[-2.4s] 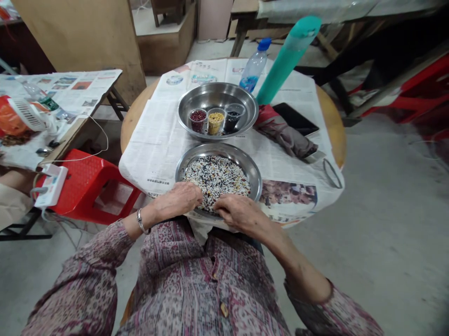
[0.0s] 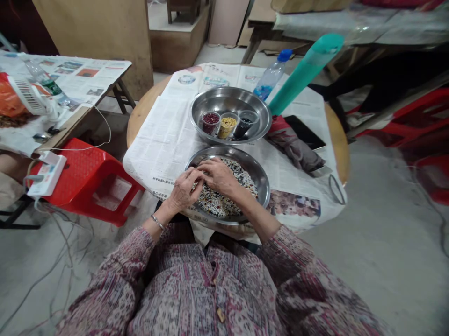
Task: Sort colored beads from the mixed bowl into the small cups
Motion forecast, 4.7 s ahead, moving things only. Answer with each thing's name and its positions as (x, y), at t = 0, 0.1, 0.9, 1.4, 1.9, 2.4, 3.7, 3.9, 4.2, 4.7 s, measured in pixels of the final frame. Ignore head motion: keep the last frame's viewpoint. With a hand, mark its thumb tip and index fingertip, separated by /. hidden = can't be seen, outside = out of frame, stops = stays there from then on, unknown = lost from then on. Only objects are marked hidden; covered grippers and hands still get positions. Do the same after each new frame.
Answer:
left hand: (200, 181)/(204, 182) (201, 181)/(204, 183) (200, 181)/(204, 183) (212, 198)/(214, 181) (211, 182)/(217, 177) (213, 177)/(220, 174) (212, 182)/(219, 183) (215, 177)/(217, 169) (217, 205)/(230, 194) (227, 200)/(230, 203)
right hand: (198, 174)/(193, 173) (201, 174)/(197, 174) (227, 178)/(216, 175) (214, 192)/(211, 184) (235, 181)/(226, 175) (239, 183)/(227, 175) (232, 183)/(223, 181) (244, 181)/(232, 175) (253, 178)/(240, 172) (254, 177)/(241, 171)

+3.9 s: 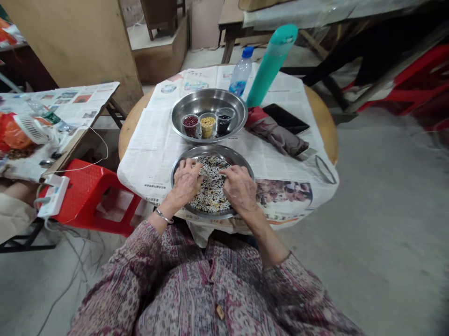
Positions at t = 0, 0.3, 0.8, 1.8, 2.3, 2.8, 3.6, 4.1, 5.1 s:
left hand: (202, 177)/(203, 169) (207, 204)/(217, 191) (216, 197)/(220, 200) (208, 176)/(217, 173) (207, 191)/(208, 186) (194, 180)/(197, 182) (193, 181)/(198, 181) (193, 182)/(198, 181) (198, 184)/(198, 187)
right hand: (229, 177)/(218, 172) (235, 173)/(224, 168) (236, 172)/(224, 168) (226, 176)/(216, 171) (214, 178)/(212, 174) (205, 185)/(204, 182) (216, 180)/(214, 181) (204, 183)/(197, 183) (209, 178)/(205, 178)

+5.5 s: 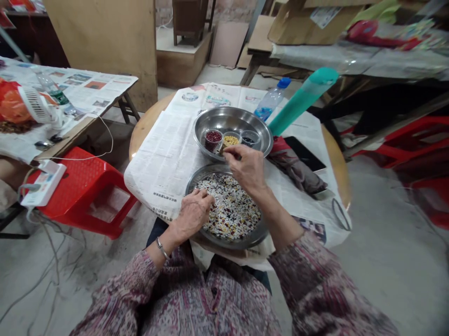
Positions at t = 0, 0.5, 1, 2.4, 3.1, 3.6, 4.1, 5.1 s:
small red bead: (224, 152) (214, 138) (215, 140) hidden hidden hidden hidden hidden
small yellow bead: hidden hidden hidden hidden (231, 188) (236, 134) (236, 133) hidden
left hand: (210, 202)/(212, 205) (209, 203)/(211, 206) (211, 203)/(211, 206) (212, 193)/(220, 193) (220, 188)/(230, 193) (231, 136)/(237, 140) (232, 134)/(235, 137) (204, 215)/(210, 200)
right hand: (225, 153)/(220, 152) (215, 138)/(214, 136) (217, 141)/(214, 142) (212, 210)/(213, 204) (240, 215)/(229, 205) (242, 211)/(232, 205) (242, 211)/(232, 206) (227, 211)/(231, 200)

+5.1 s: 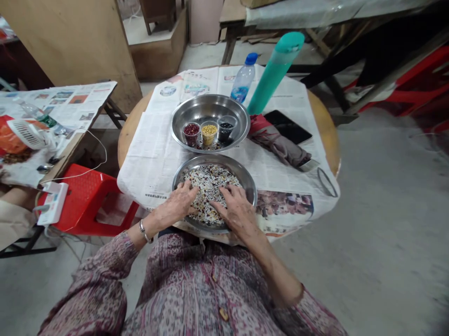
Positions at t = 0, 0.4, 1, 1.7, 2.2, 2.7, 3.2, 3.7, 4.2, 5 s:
left hand: (194, 208)/(197, 193) (207, 186)/(217, 183) (202, 202)/(210, 198) (207, 196)/(209, 185) (197, 199)/(204, 196) (210, 218)/(215, 214) (222, 182)/(216, 166) (207, 202)/(210, 203) (194, 203)/(197, 207) (208, 185)/(216, 185)
right hand: (213, 201)/(216, 190) (222, 188)/(212, 179) (216, 203)/(207, 193) (215, 190)/(212, 182) (215, 201)/(205, 197) (224, 202)/(213, 197) (236, 193)/(229, 179) (234, 193)/(225, 181) (203, 199)/(199, 185) (209, 207)/(201, 204)

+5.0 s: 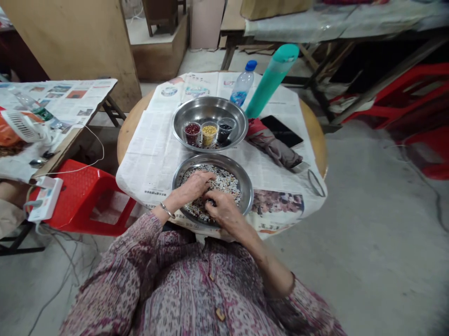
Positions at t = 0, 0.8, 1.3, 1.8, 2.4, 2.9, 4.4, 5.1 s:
small black bead: hidden hidden hidden hidden hidden (222, 189) (219, 129) hidden
left hand: (208, 183)/(215, 183) (207, 196)/(211, 200) (217, 193)/(221, 190) (202, 212)/(206, 207) (205, 184)/(211, 184) (202, 196)/(205, 199) (202, 197)/(202, 201) (195, 193)/(205, 188)
right hand: (208, 204)/(200, 201) (230, 193)/(220, 190) (228, 192)/(221, 188) (224, 193)/(219, 189) (230, 190)/(222, 186) (227, 194)/(218, 190) (223, 128)/(220, 127) (206, 197)/(204, 200)

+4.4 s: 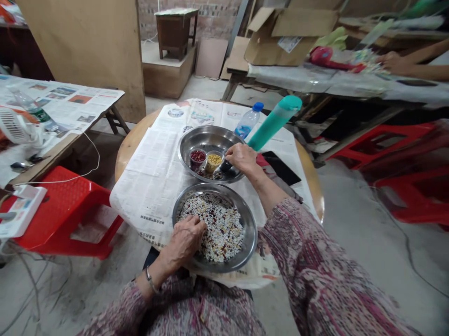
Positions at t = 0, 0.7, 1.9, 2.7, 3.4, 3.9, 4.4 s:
left hand: (204, 229)/(203, 233) (197, 225)/(208, 221) (207, 251)/(211, 237) (214, 225)/(220, 224) (207, 230)/(212, 233) (212, 219)/(221, 221) (227, 231)/(236, 221)
right hand: (229, 158)/(225, 156) (210, 232)/(207, 235) (218, 234)/(219, 224) (238, 231)/(227, 215) (239, 232)/(227, 220) (241, 234)/(229, 222) (245, 233)/(235, 219)

